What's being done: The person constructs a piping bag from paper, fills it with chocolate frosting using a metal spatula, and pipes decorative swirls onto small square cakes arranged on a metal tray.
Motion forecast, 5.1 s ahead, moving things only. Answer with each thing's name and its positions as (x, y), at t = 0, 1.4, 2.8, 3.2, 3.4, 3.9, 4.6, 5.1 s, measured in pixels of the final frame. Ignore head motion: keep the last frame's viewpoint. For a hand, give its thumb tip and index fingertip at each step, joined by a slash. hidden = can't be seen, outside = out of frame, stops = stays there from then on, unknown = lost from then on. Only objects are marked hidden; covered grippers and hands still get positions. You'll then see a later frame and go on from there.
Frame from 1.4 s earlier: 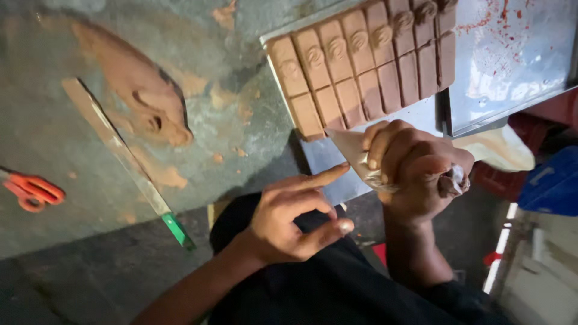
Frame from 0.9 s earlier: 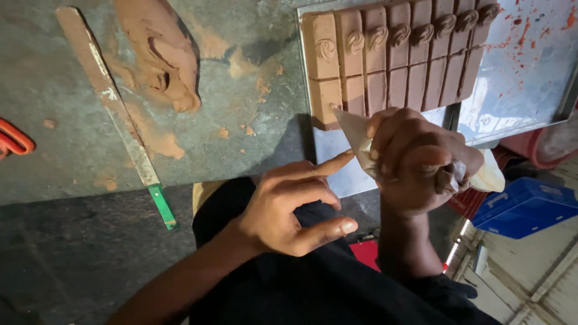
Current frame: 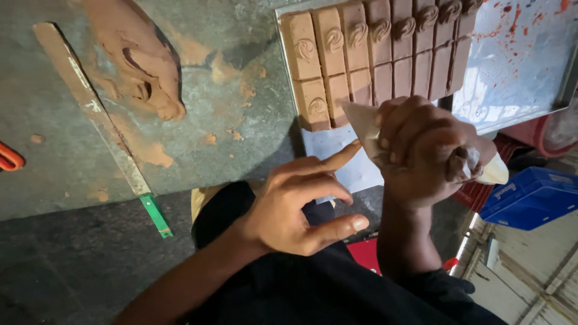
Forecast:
piping bag of chocolate frosting: (376, 134) (402, 141) (426, 143) (421, 153) (432, 152) (455, 155) (459, 153) (461, 146)
left hand: (358, 227)/(337, 205) (383, 236)/(366, 207) (394, 233)/(385, 203) (396, 240)/(387, 208) (409, 249)/(396, 216) (403, 245)/(392, 214) (408, 247)/(389, 211) (423, 248)/(405, 209)
right hand: (458, 147)/(413, 156) (493, 156)/(438, 164) (509, 161)/(450, 174) (504, 172)/(451, 186) (521, 174)/(471, 194) (540, 185)/(470, 196) (535, 169)/(472, 193) (545, 179)/(477, 183)

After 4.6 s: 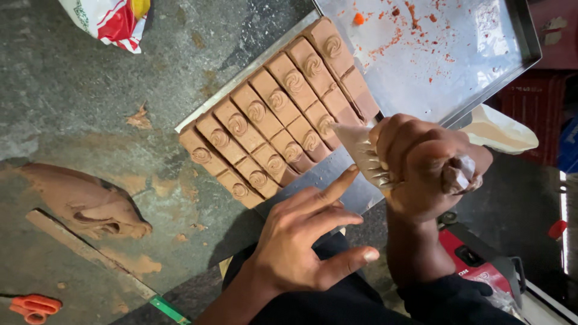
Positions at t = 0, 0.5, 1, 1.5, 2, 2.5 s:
piping bag of chocolate frosting: (370, 153) (379, 139) (382, 141) (390, 130) (392, 136) (371, 225)
left hand: (370, 257)/(351, 223) (384, 253)/(363, 215) (387, 252)/(365, 214) (399, 247)/(373, 210) (400, 253)/(376, 217) (328, 249)/(331, 234)
right hand: (432, 145)/(409, 180) (464, 142)/(417, 163) (471, 154)/(423, 168) (480, 138)/(430, 139) (488, 146)/(432, 154) (535, 304)/(413, 253)

